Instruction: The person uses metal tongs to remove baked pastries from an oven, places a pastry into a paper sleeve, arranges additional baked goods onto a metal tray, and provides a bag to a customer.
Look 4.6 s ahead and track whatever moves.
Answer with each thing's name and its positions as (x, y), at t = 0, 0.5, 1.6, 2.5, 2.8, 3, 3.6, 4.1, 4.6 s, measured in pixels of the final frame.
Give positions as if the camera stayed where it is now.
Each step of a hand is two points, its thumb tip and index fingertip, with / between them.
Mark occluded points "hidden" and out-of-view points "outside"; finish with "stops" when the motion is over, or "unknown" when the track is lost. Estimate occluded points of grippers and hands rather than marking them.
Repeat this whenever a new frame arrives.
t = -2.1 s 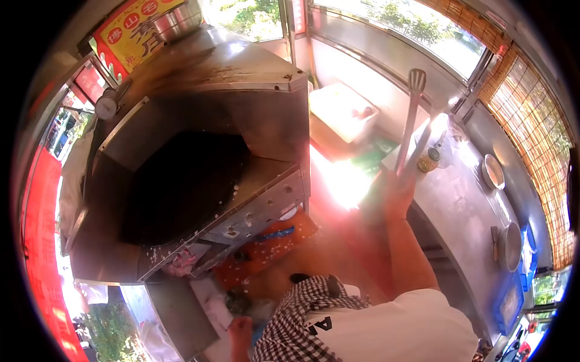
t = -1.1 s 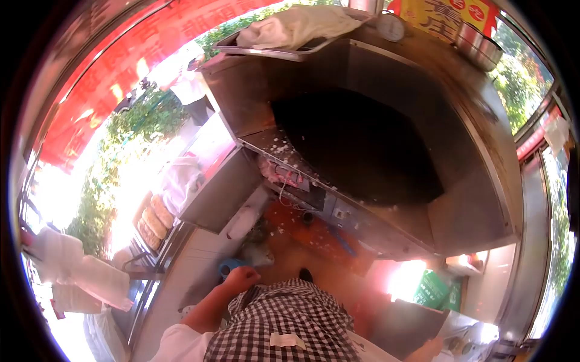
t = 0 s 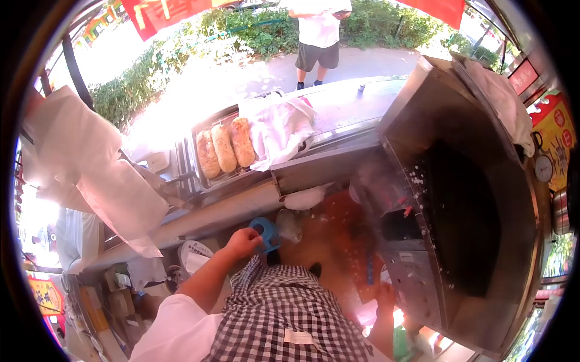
white cloth: (279, 134) (279, 134) (258, 135) (253, 129) (256, 127) (260, 124) (272, 129) (276, 136) (276, 136)
pastry in white paper sleeve: (268, 101) (268, 101) (268, 101) (263, 103) (263, 104) (267, 97) (261, 91) (262, 103) (268, 105)
left hand: (261, 240)/(257, 239) (239, 231)/(238, 231) (238, 116)/(236, 112) (231, 122)/(229, 116) (234, 120)/(230, 111) (244, 119)/(241, 108) (284, 138)/(291, 130) (255, 151)/(251, 142) (238, 217)/(233, 208)
right hand: (382, 284)/(382, 283) (327, 164)/(330, 161) (284, 112)/(285, 111) (276, 104)/(278, 102) (277, 94)/(278, 94) (280, 86)/(281, 86) (274, 82)/(274, 81) (276, 94)/(276, 92) (282, 112)/(284, 105)

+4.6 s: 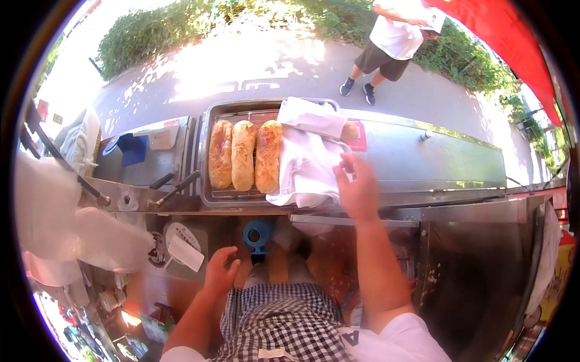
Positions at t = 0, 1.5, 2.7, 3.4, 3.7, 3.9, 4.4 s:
left hand: (237, 263)/(235, 250) (217, 315)/(214, 310) (182, 293)/(181, 288) (193, 321)/(189, 314) (191, 311)/(187, 306) (184, 303)/(180, 299) (177, 291)/(174, 287)
right hand: (338, 168)/(344, 158) (305, 340)/(309, 332) (281, 339)/(285, 337) (299, 339)/(300, 341) (297, 337)/(299, 340) (286, 338)/(286, 343) (281, 345)/(282, 347)

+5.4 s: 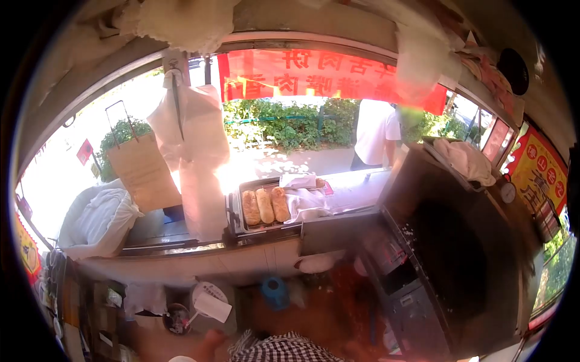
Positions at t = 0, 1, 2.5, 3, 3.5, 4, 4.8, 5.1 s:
left hand: (228, 337)/(223, 337) (215, 351)/(212, 349) (215, 337)/(213, 336) (213, 338)/(211, 337) (215, 337)/(212, 336) (225, 337)/(222, 336) (252, 340)/(249, 339) (253, 336)/(249, 335)
right hand: (338, 343)/(339, 345) (298, 312)/(300, 313) (336, 346)/(335, 346) (329, 345)/(328, 345) (322, 350)/(321, 351) (328, 353)/(327, 353) (351, 347)/(348, 347) (355, 352)/(353, 353)

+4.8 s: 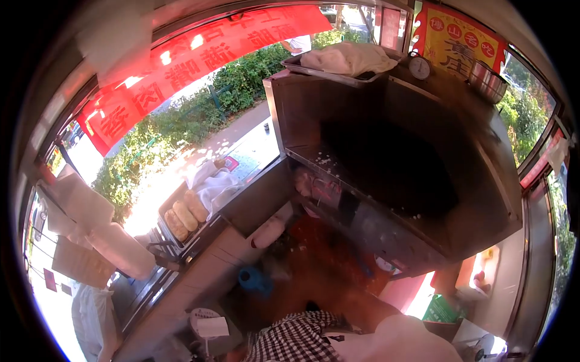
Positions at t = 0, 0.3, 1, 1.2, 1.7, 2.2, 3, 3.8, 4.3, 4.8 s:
left hand: (247, 341)/(245, 341) (244, 337)/(242, 338) (233, 334)/(230, 334) (232, 334)/(230, 334) (228, 334)/(226, 335) (241, 314)/(239, 315) (246, 309)/(244, 310) (242, 316)/(239, 316) stops
right hand: (340, 297)/(339, 298) (349, 300)/(347, 301) (340, 298)/(338, 298) (343, 304)/(342, 305) (355, 295)/(354, 299) (411, 251)/(406, 254) (426, 253)/(421, 258) (429, 255)/(423, 256) (416, 246)/(410, 247) (416, 246)/(407, 246)

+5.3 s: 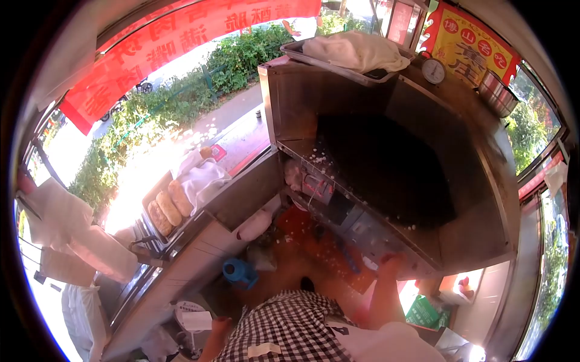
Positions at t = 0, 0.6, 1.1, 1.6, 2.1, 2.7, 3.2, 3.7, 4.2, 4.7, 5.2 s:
left hand: (232, 318)/(230, 320) (230, 323)/(228, 323) (231, 325)/(228, 326) (229, 323)/(226, 324) (229, 322)/(227, 323) (228, 320)/(227, 322) (227, 321)/(226, 321) (227, 320)/(226, 321) (228, 323)/(226, 323) (227, 324)/(225, 325) (223, 325)/(222, 326)
right hand: (402, 252)/(394, 253) (390, 241)/(381, 242) (390, 241)/(381, 241) (391, 241)/(383, 242) (370, 226)/(365, 230) (373, 229)/(365, 230) (372, 228)/(364, 229) (373, 228)/(366, 229) (373, 228)/(362, 228) (361, 238)/(354, 243) (338, 279)/(339, 282)

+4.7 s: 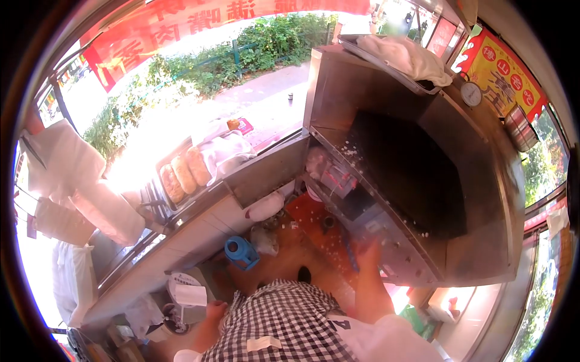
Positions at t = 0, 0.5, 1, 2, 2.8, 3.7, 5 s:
left hand: (226, 304)/(224, 304) (221, 303)/(218, 304) (208, 310)/(206, 310) (228, 319)/(224, 319) (212, 305)/(209, 304) (216, 286)/(217, 276) (219, 302)/(216, 300)
right hand: (377, 237)/(369, 240) (347, 273)/(347, 276) (334, 295)/(333, 297) (344, 285)/(343, 289) (329, 293)/(327, 294) (321, 321)/(321, 325) (342, 305)/(340, 308)

